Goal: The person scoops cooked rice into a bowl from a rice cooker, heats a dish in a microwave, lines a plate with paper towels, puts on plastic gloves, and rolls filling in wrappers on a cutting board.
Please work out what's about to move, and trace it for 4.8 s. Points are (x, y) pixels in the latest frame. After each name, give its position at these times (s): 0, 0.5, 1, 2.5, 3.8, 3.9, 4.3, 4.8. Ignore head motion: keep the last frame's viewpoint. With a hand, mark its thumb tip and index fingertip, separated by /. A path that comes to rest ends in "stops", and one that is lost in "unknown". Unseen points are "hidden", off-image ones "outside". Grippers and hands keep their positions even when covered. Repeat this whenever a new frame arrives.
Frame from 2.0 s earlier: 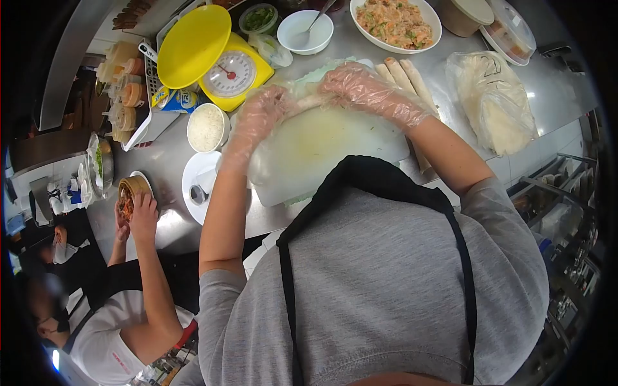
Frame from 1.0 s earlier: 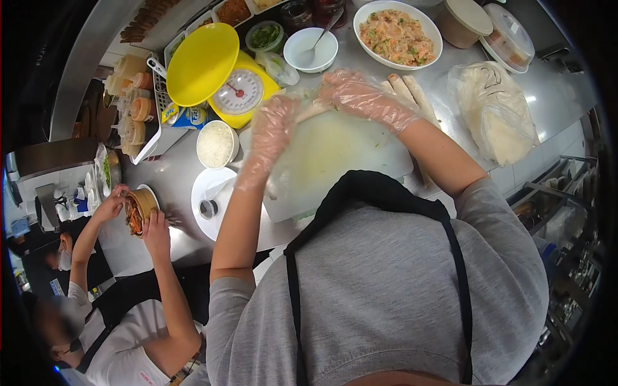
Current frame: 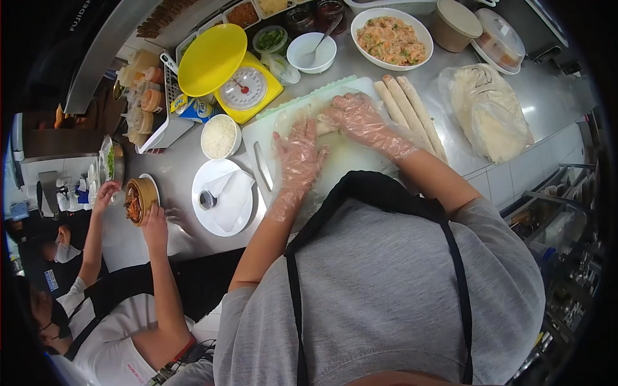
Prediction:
long wrapped spring roll: (321, 128) (322, 115) (299, 97) (318, 99) (302, 114) (296, 119) (307, 125) (290, 121)
left hand: (324, 145)/(312, 120) (341, 123)/(322, 87) (323, 101)/(307, 82) (327, 100)/(311, 97) (327, 142)/(315, 122) (321, 135)/(309, 117) (320, 130)/(310, 114) (312, 121)/(296, 107)
right hand: (334, 124)/(329, 114) (350, 112)/(336, 91) (316, 127)/(300, 92) (320, 110)/(308, 99) (291, 140)/(283, 97) (313, 143)/(301, 109) (302, 152)/(284, 128) (310, 149)/(280, 129)

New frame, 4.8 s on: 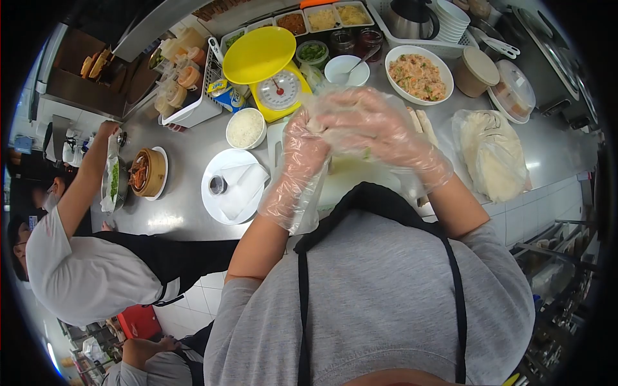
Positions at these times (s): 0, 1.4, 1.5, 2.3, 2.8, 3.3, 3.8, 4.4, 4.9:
long wrapped spring roll: (321, 125) (324, 125) (325, 131) (342, 148) (334, 141) (428, 143) (426, 158) stops
thin round spring roll wrapper: hidden hidden hidden hidden hidden hidden hidden (497, 164) (520, 187)
left hand: (346, 124)/(334, 110) (348, 93)/(325, 104) (338, 82)/(315, 99) (343, 170)/(331, 136) (323, 152)/(333, 122) (408, 124)/(441, 119) (294, 135)/(289, 103) (296, 150)/(291, 122) (302, 149)/(297, 122)
right hand: (344, 143)/(324, 121) (338, 161)/(327, 120) (338, 169)/(330, 135) (355, 169)/(354, 130) (351, 149)/(349, 133) (429, 170)/(438, 153) (503, 182)/(505, 180) (494, 159)/(494, 159) (557, 192)/(552, 184)

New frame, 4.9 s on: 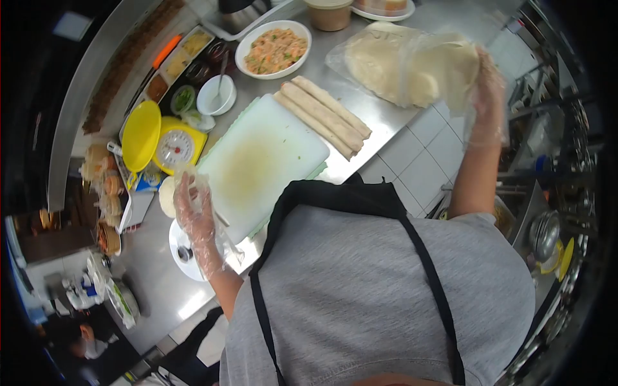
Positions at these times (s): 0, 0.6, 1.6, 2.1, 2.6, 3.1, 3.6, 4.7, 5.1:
thin round spring roll wrapper: (439, 72) (239, 157) (215, 162) (190, 152) (251, 161) (251, 159) (246, 162) (241, 162) (241, 164)
left hand: (205, 190)/(184, 174) (192, 228)/(170, 220) (166, 171)/(159, 162) (151, 191)/(148, 186) (211, 177)/(206, 174) (210, 191)/(198, 181) (204, 190)/(191, 179) (234, 200)/(203, 191) (229, 203)/(206, 190)
right hand: (478, 48)/(469, 45) (259, 101)/(248, 96) (239, 116)/(233, 106) (210, 88)/(210, 83) (245, 116)/(239, 111) (242, 90)/(241, 75) (253, 114)/(250, 105) (288, 166)/(278, 157) (286, 173)/(272, 164)

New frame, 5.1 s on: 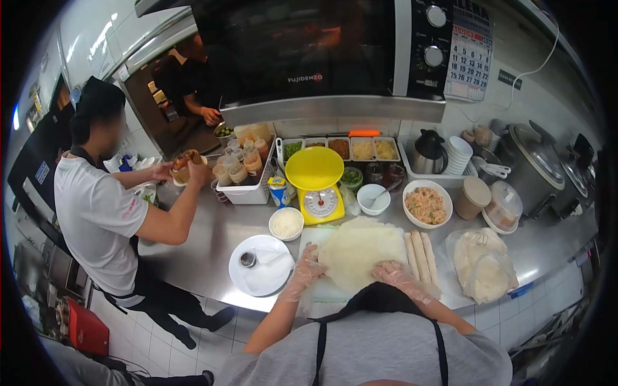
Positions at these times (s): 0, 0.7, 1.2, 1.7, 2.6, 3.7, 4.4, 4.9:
left hand: (327, 268)/(317, 246) (323, 268)/(312, 245) (321, 265)/(307, 242) (319, 245)/(309, 226) (336, 260)/(331, 241) (334, 261)/(331, 243) stops
right hand: (377, 284)/(373, 272) (380, 287)/(377, 277) (408, 241)/(411, 231) (417, 210)/(424, 195) (410, 201)/(415, 192) (427, 215)/(433, 200) (421, 219)/(423, 217) (415, 216)/(422, 204)

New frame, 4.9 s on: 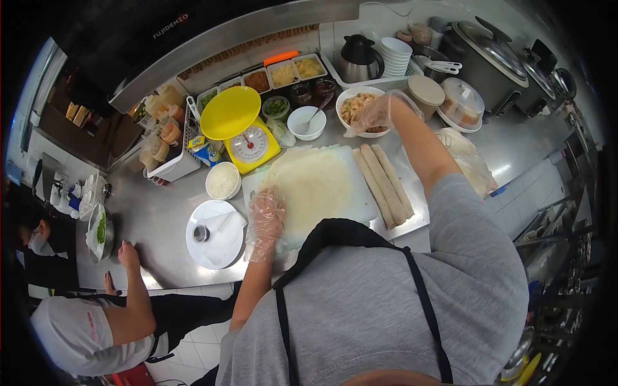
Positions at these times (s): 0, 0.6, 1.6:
handful of orange filling: (359, 124) (365, 120) (224, 119)
right hand: (359, 129)/(364, 115) (368, 133)/(364, 117) (202, 117)/(200, 104)

